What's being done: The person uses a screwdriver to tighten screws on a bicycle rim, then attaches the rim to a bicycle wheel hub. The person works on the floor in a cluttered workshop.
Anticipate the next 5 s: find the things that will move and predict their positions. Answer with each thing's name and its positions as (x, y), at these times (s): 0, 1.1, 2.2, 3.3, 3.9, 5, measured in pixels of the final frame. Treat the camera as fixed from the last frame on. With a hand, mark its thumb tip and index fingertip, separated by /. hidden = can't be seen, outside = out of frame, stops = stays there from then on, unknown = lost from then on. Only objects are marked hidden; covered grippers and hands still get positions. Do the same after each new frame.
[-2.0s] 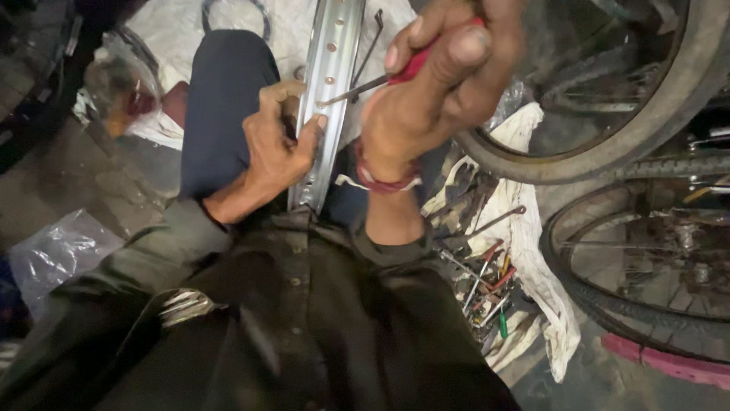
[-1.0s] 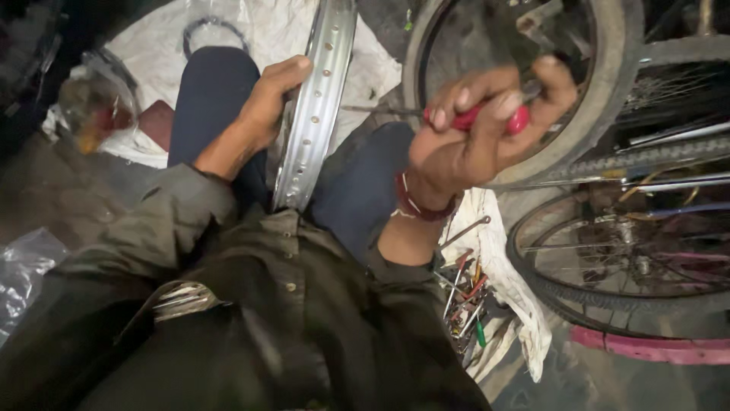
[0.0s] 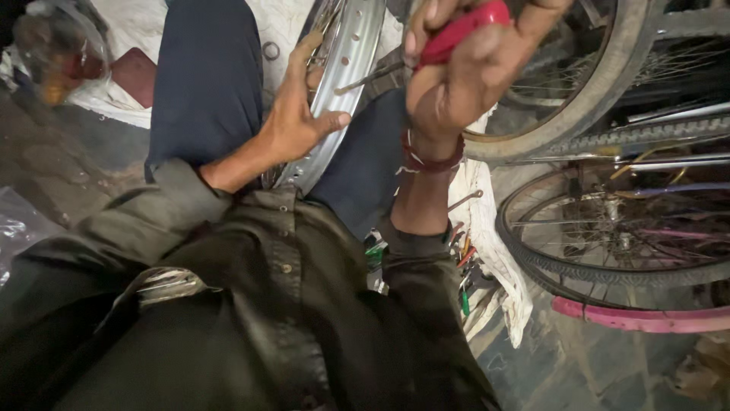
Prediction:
silver spoked wheel rim: (333, 82) (335, 76) (329, 71) (318, 118) (311, 109) (319, 102)
red-handled screwdriver: (422, 55) (385, 50) (377, 59) (344, 128) hidden (378, 109)
left hand: (350, 115)/(315, 37) (350, 122)/(349, 90) (345, 118)/(340, 87) (325, 118)/(315, 86) (315, 127)/(306, 63) (306, 114)/(294, 75)
right hand: (479, 48)/outside (426, 21)/outside (417, 61)/outside (341, 127)/(320, 108) (384, 112)/(376, 87) (364, 95)/(358, 72)

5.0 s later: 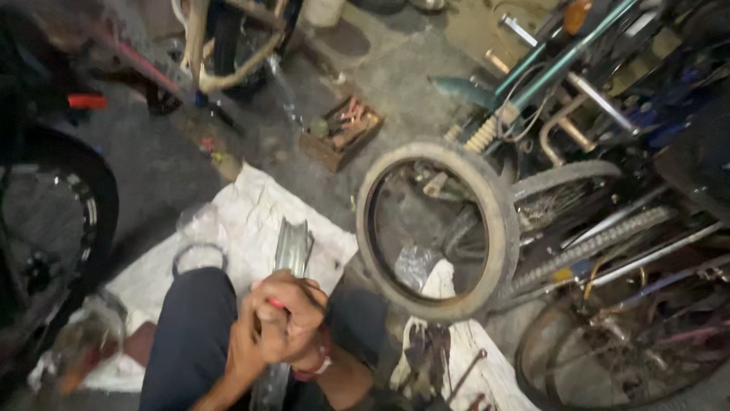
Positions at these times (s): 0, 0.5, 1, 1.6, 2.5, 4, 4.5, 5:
silver spoked wheel rim: (285, 308) (279, 319) (275, 324) (290, 284) stops
red-handled screwdriver: (276, 304) (252, 318) (254, 313) (310, 262) (322, 235) (315, 246) (313, 245) (302, 252)
left hand: (275, 320)/(265, 295) (271, 326)/(269, 309) (272, 324)/(267, 308) (300, 312)/(275, 271) (305, 315)/(292, 264) (304, 314)/(266, 257) (305, 314)/(271, 257) (303, 316)/(290, 270)
right hand: (264, 299)/(260, 288) (234, 325)/(230, 317) (239, 317)/(229, 309) (313, 279)/(317, 250) (348, 211)/(348, 213) (320, 237)/(336, 210) (317, 242)/(332, 212) (308, 253)/(315, 227)

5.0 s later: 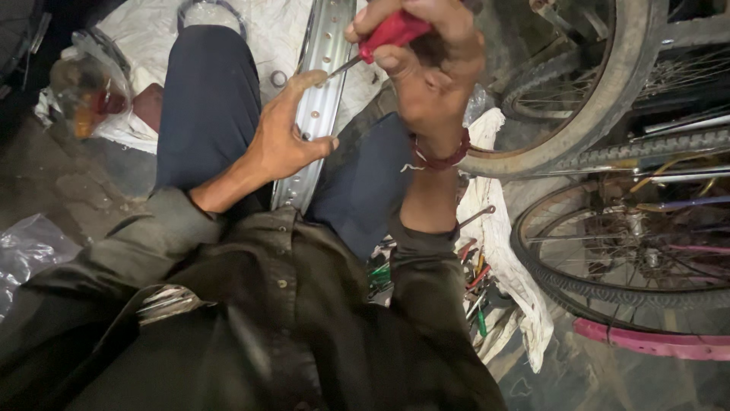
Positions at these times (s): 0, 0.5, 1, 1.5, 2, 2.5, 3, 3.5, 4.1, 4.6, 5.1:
silver spoked wheel rim: (318, 94) (316, 95) (313, 99) (328, 94) (328, 97) (333, 88) (328, 91) (327, 92) (321, 97) (331, 97) (330, 110)
red-handled screwdriver: (368, 49) (359, 51) (370, 71) (405, 61) (418, 66) (435, 49) (403, 68) (418, 85) (405, 75) (520, 177) (488, 146)
left hand: (331, 140)/(321, 73) (328, 142)/(318, 75) (332, 151)/(289, 58) (337, 157)/(306, 63) (339, 160)/(309, 68) (338, 157)/(308, 61) (334, 158)/(304, 68) (334, 160)/(302, 68) (333, 159)/(298, 71) (362, 98)/outside (351, 151)/(353, 72)
right hand: (376, 53)/outside (364, 53)/(372, 7) (417, 95)/(398, 32) (430, 81)/(407, 29) (476, 62)/(456, 38) (485, 63)/(476, 14) (422, 100)/(427, 95) (457, 113)/(459, 72) (414, 94)/(418, 61) (596, 183)/(619, 134) (531, 119)/(550, 99)

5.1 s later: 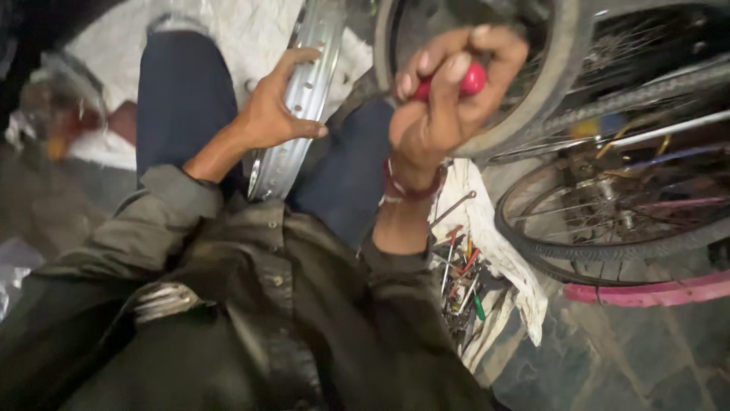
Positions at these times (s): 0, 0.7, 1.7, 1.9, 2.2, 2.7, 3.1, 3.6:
red-handled screwdriver: (431, 87) hidden (317, 35) (325, 40) (297, 38) (302, 40) (307, 46) (319, 48)
left hand: (322, 131)/(314, 53) (320, 149)/(309, 82) (316, 147)/(303, 80) (314, 146)/(301, 82) (316, 152)/(304, 87) (315, 149)/(307, 88) stops

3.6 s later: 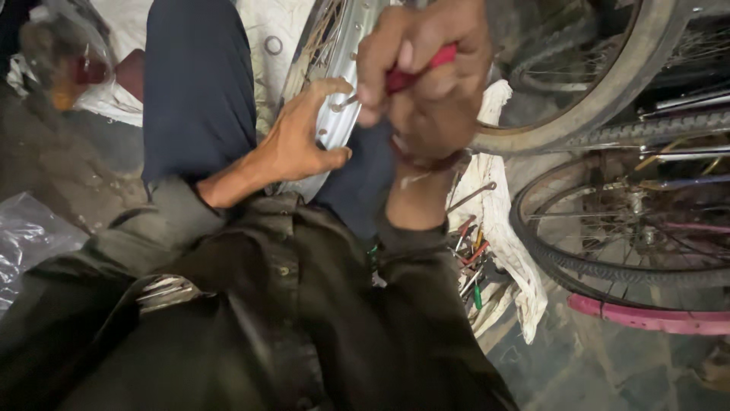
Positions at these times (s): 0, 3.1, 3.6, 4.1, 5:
red-handled screwdriver: (397, 79) (387, 34) (409, 29) (431, 25) (478, 29)
left hand: (344, 152)/(345, 85) (343, 131)/(313, 25) (345, 131)/(313, 24) (345, 133)/(316, 31) (351, 124)/(318, 29)
right hand: (436, 47)/(400, 18) outside unknown

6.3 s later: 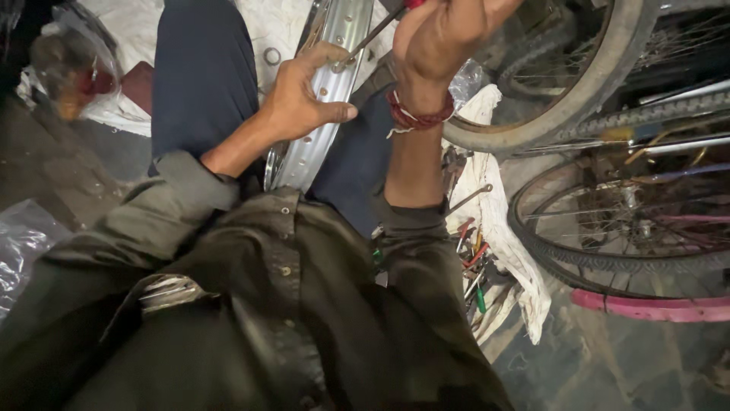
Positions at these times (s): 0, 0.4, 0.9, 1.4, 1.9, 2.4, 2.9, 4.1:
silver spoked wheel rim: (323, 82) (320, 82) (317, 82) (313, 78) (315, 77) (322, 81) (320, 76) (323, 120)
red-handled screwdriver: (446, 43) (414, 36) (365, 23) (351, 16) (349, 2) (364, 38) (392, 15) hidden
left hand: (352, 112)/(348, 59) (347, 113)/(342, 59) (341, 125)/(327, 42) (339, 129)/(329, 51) (327, 95)/(348, 77) (329, 102)/(346, 76) (339, 119)/(332, 61) (349, 125)/(331, 50)

